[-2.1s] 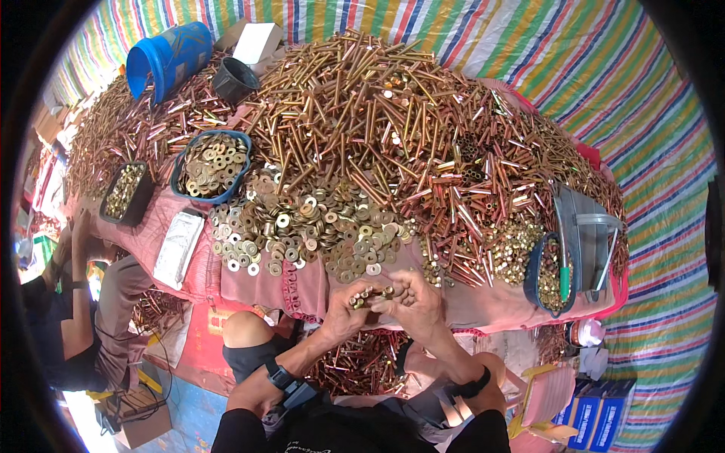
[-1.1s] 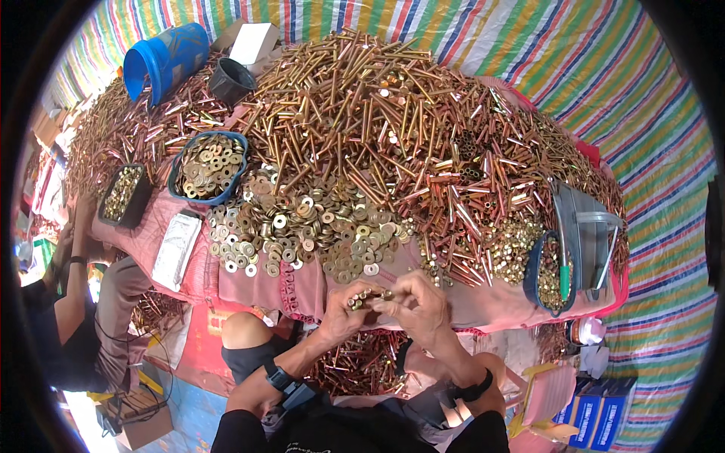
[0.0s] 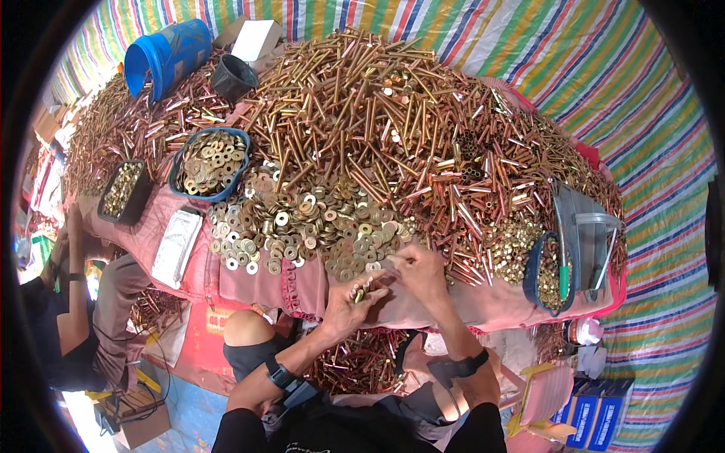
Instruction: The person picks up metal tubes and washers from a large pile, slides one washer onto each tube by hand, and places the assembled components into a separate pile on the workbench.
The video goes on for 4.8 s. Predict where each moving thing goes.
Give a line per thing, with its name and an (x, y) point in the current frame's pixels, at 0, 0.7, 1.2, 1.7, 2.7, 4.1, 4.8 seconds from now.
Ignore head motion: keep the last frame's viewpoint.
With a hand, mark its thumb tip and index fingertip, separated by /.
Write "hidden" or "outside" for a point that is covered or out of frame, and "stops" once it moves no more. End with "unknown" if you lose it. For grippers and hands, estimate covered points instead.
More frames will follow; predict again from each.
copper-coloured metal tube: hidden hidden hidden (427, 240) (392, 277) (374, 286) (376, 289)
flat metal washer: (395, 259) (384, 284) hidden hidden hidden hidden hidden
right hand: (390, 258)/(398, 254) (391, 274)/(390, 281) (442, 255)/(445, 251) (421, 253)/(430, 253) (390, 289)/(395, 282) (416, 264)/(425, 265) (393, 280)/(389, 272)

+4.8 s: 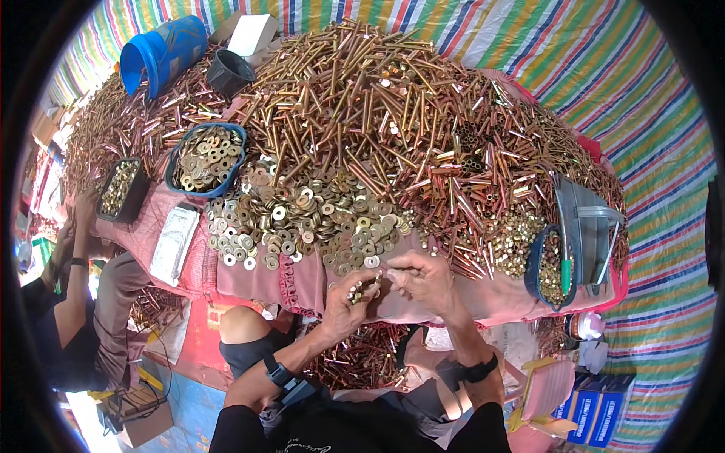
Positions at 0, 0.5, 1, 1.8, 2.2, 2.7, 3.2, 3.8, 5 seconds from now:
copper-coloured metal tube: (375, 283) (377, 284) (377, 285) (378, 285) (384, 288) (389, 301) hidden hidden hidden
left hand: (369, 289)/(377, 275) (364, 293)/(378, 276) (368, 292)/(379, 278) (366, 294)/(378, 281) (368, 295)/(380, 282) (370, 285)/(373, 271) (368, 292)/(368, 263) (376, 289)/(383, 275) (375, 294)/(386, 269)
right hand: (392, 274)/(388, 266) (388, 281)/(384, 269) (387, 285)/(384, 275) (378, 289)/(385, 274) (374, 295)/(389, 282) (391, 285)/(399, 280) (377, 267)/(384, 258) (395, 262)/(392, 268) (438, 261)/(434, 260)

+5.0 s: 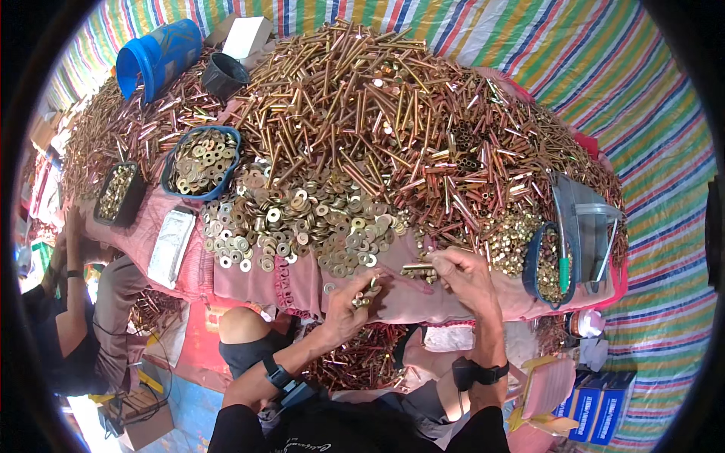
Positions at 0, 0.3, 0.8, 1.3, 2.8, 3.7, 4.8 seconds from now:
bunch of brass bolts: (364, 297) (365, 299) (356, 304) (351, 301) (355, 304) (336, 281) (368, 297)
copper-coloured metal tube: (418, 266) (390, 278) (374, 285) (363, 281) (375, 288) (388, 322) hidden
left hand: (371, 294)/(381, 269) (371, 298)/(383, 273) (371, 297)/(374, 278) (367, 289)/(368, 267) (365, 298)/(373, 282) (359, 272)/(363, 262) (370, 298)/(381, 269)
right hand: (433, 261)/(430, 260) (404, 269)/(407, 264) (379, 286)/(380, 260) (412, 277)/(413, 268) (369, 296)/(378, 282) (388, 298)/(389, 299) (379, 277)/(380, 281)

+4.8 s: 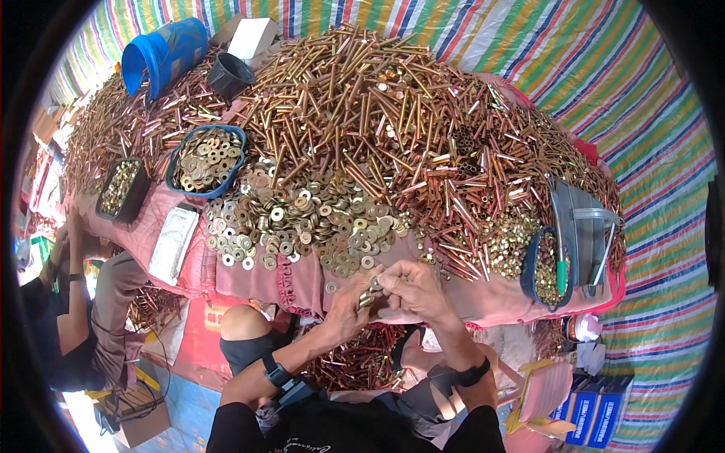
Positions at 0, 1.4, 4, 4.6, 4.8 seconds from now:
copper-coloured metal tube: hidden (447, 246) (373, 288) (375, 289) (387, 295)
left hand: (370, 298)/(382, 269) (376, 290)/(384, 279) (365, 300)/(376, 279) (367, 297)/(377, 280) (369, 300)/(382, 285)
right hand: (381, 277)/(381, 281) (447, 243)/(449, 241) (373, 290)/(382, 279) (369, 296)/(384, 286) (369, 300)/(383, 288)

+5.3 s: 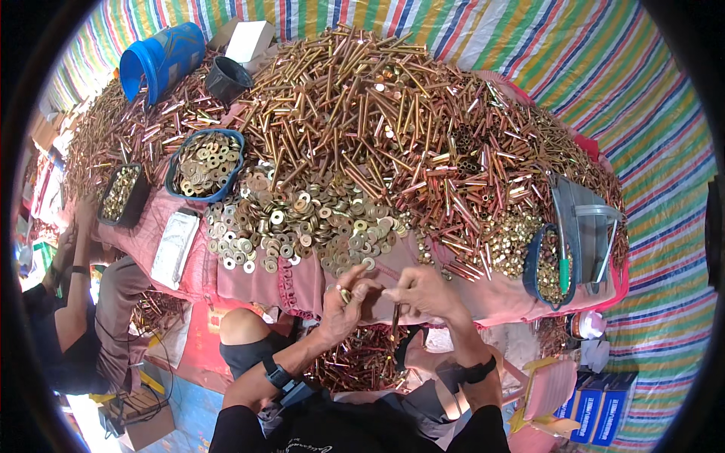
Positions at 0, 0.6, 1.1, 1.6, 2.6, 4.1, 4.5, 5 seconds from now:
bunch of brass bolts: (346, 296) (362, 303) (371, 301) (363, 301) (360, 300) (356, 298) (359, 302) (352, 309)
copper-coloured metal tube: hidden hidden hidden hidden hidden (422, 245) (386, 274) (364, 291)
flat metal washer: hidden (381, 263) (374, 288) hidden hidden hidden hidden hidden
left hand: (366, 287)/(368, 267) (370, 300)/(379, 275) (367, 300)/(379, 265) (369, 296)/(373, 267) (372, 295)/(378, 274) (374, 290)/(381, 274) (371, 298)/(382, 278) (368, 297)/(372, 271)
right hand: (388, 289)/(397, 293) (380, 261)/(381, 258) (376, 285)/(378, 293) (452, 253)/(455, 249) (427, 243)/(428, 244) (432, 234)/(448, 210) (396, 267)/(406, 238) (390, 286)/(391, 272)

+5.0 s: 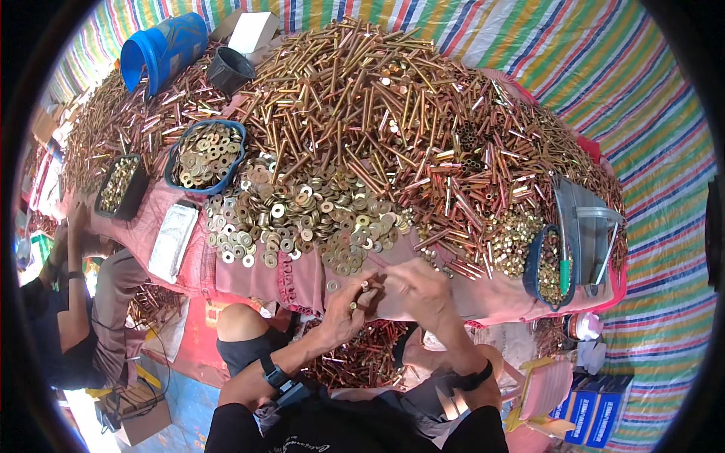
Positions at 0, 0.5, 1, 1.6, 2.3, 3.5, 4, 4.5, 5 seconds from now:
bunch of brass bolts: (352, 306) (348, 299) (345, 299) (357, 307) (356, 309) (350, 288) (371, 305) (363, 308) (352, 299)
copper-coloured metal tube: (365, 288) (363, 281) (357, 280) (369, 286) (381, 289) (390, 304) (387, 299) hidden hidden
copper-coloured metal tube: hidden hidden hidden hidden hidden hidden hidden (423, 250) (359, 282)
left hand: (369, 293)/(373, 267) (369, 289)/(369, 260) (363, 285)/(367, 269) (364, 304)/(374, 272) (368, 310)/(375, 283) (369, 277)/(379, 267) (378, 304)/(400, 290) (377, 294)/(386, 270) (368, 285)/(374, 272)
right hand: (391, 283)/(393, 269) (401, 266)/(407, 263) (400, 268)/(406, 262) (377, 283)/(374, 265) (366, 294)/(376, 276) (425, 269)/(426, 267) (450, 249)/(453, 241) (433, 262)/(435, 257) (397, 254)/(396, 245)

